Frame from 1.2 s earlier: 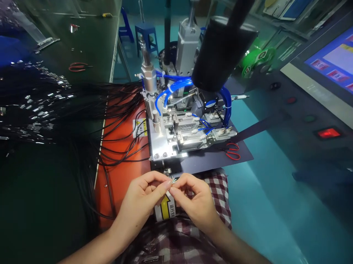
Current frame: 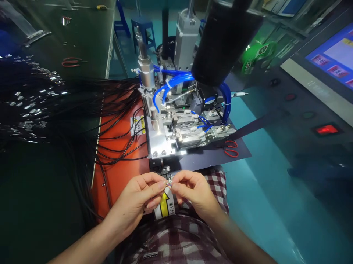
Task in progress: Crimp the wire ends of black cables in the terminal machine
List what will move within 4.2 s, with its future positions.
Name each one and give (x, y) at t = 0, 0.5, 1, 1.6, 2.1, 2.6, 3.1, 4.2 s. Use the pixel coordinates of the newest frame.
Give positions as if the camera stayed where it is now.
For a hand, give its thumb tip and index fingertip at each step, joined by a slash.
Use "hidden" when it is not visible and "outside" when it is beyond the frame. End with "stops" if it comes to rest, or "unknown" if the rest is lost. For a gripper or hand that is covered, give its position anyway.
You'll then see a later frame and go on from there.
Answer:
black cable with stripped wire ends: (167, 185) (171, 192) (168, 186) (167, 185) (169, 185) (165, 171) (168, 168) (168, 168)
left hand: (168, 180)/(168, 190) (173, 191)/(171, 196) (169, 183)/(167, 190) (168, 181)/(166, 189) (171, 186)/(169, 188) (159, 175)/(163, 174) (157, 178)/(166, 169) (159, 178)/(167, 170)
right hand: (171, 186)/(172, 187) (173, 185)/(175, 189) (171, 187)/(171, 185) (170, 185)/(170, 187) (171, 183)/(174, 191) (173, 168)/(176, 173) (174, 166)/(176, 170) (173, 166)/(174, 171)

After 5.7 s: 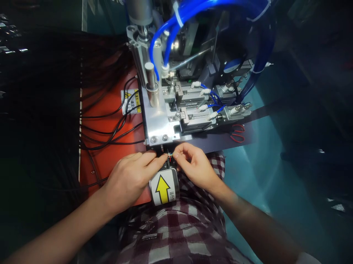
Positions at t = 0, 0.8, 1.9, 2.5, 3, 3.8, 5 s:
right hand: (174, 153)/(175, 158) (174, 154)/(175, 158) (174, 152)/(175, 158) (175, 157)/(175, 162) (167, 151)/(168, 156) (172, 150)/(171, 154) (171, 150)/(172, 158)

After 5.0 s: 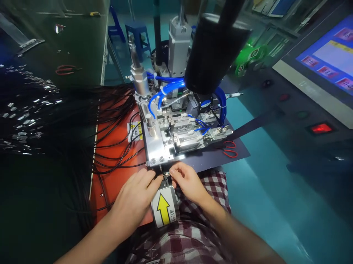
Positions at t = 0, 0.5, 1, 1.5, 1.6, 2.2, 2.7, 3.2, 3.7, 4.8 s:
black cable with stripped wire ends: (164, 175) (166, 174) (165, 175) (146, 181) (130, 167) stops
black cable with stripped wire ends: hidden hidden hidden hidden hidden hidden (159, 199) (167, 202) (166, 192) (168, 187)
left hand: (155, 186)/(163, 178) (152, 186)/(165, 177) (151, 187)/(162, 177) (139, 207)/(139, 184) (138, 206)/(138, 183) (120, 195)/(136, 182) (119, 214)/(127, 214) (164, 211)/(168, 191) (169, 194)/(170, 182) (172, 183)/(169, 190)
right hand: (170, 170)/(172, 177) (170, 167)/(172, 177) (169, 169)/(172, 177) (172, 168)/(172, 176) (179, 167)/(175, 175) (188, 176)/(186, 182) (188, 190)/(186, 181) (168, 202)/(165, 199) (181, 187)/(176, 188) (168, 191)/(170, 198)

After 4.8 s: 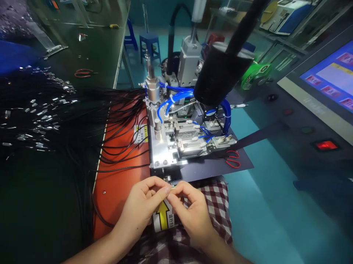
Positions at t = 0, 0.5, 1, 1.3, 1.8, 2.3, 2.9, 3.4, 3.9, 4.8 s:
black cable with stripped wire ends: (170, 189) (170, 191) (169, 191) (168, 190) (167, 191) (169, 191) (169, 193) (171, 193) (170, 193) (167, 180)
left hand: (174, 185)/(171, 192) (173, 188)/(171, 195) (172, 190)/(170, 196) (172, 189)/(168, 196) (169, 187)/(167, 194) (170, 188)/(167, 196) (173, 190)/(167, 200) (174, 192)/(171, 195) (173, 191)/(169, 196) (155, 189)/(166, 182)
right hand: (170, 193)/(171, 201) (175, 186)/(174, 190) (173, 192)/(174, 194) (171, 192)/(173, 194) (169, 193)/(172, 196) (172, 191)/(173, 194) (175, 190)/(175, 198) (174, 191)/(176, 197) (171, 194)/(173, 195) (175, 177)/(178, 182)

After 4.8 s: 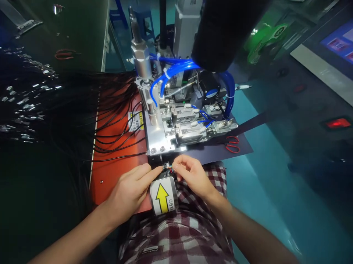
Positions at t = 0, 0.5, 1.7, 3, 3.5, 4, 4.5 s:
right hand: (172, 164)/(176, 169) (171, 162)/(173, 167) (173, 163)/(173, 167) (173, 162)/(173, 168) (167, 161)/(169, 167) stops

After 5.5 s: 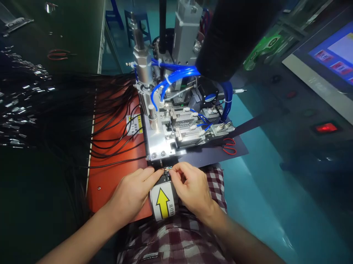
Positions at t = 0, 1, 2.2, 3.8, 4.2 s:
black cable with stripped wire ends: (165, 170) (165, 170) (148, 178) (119, 172) (119, 172)
left hand: (154, 179)/(163, 171) (153, 178)/(163, 170) (140, 206)/(140, 181) unknown
right hand: (173, 170)/(174, 178) (171, 165)/(174, 173) (170, 165)/(173, 174) (201, 169)/(197, 178) (172, 204)/(172, 199)

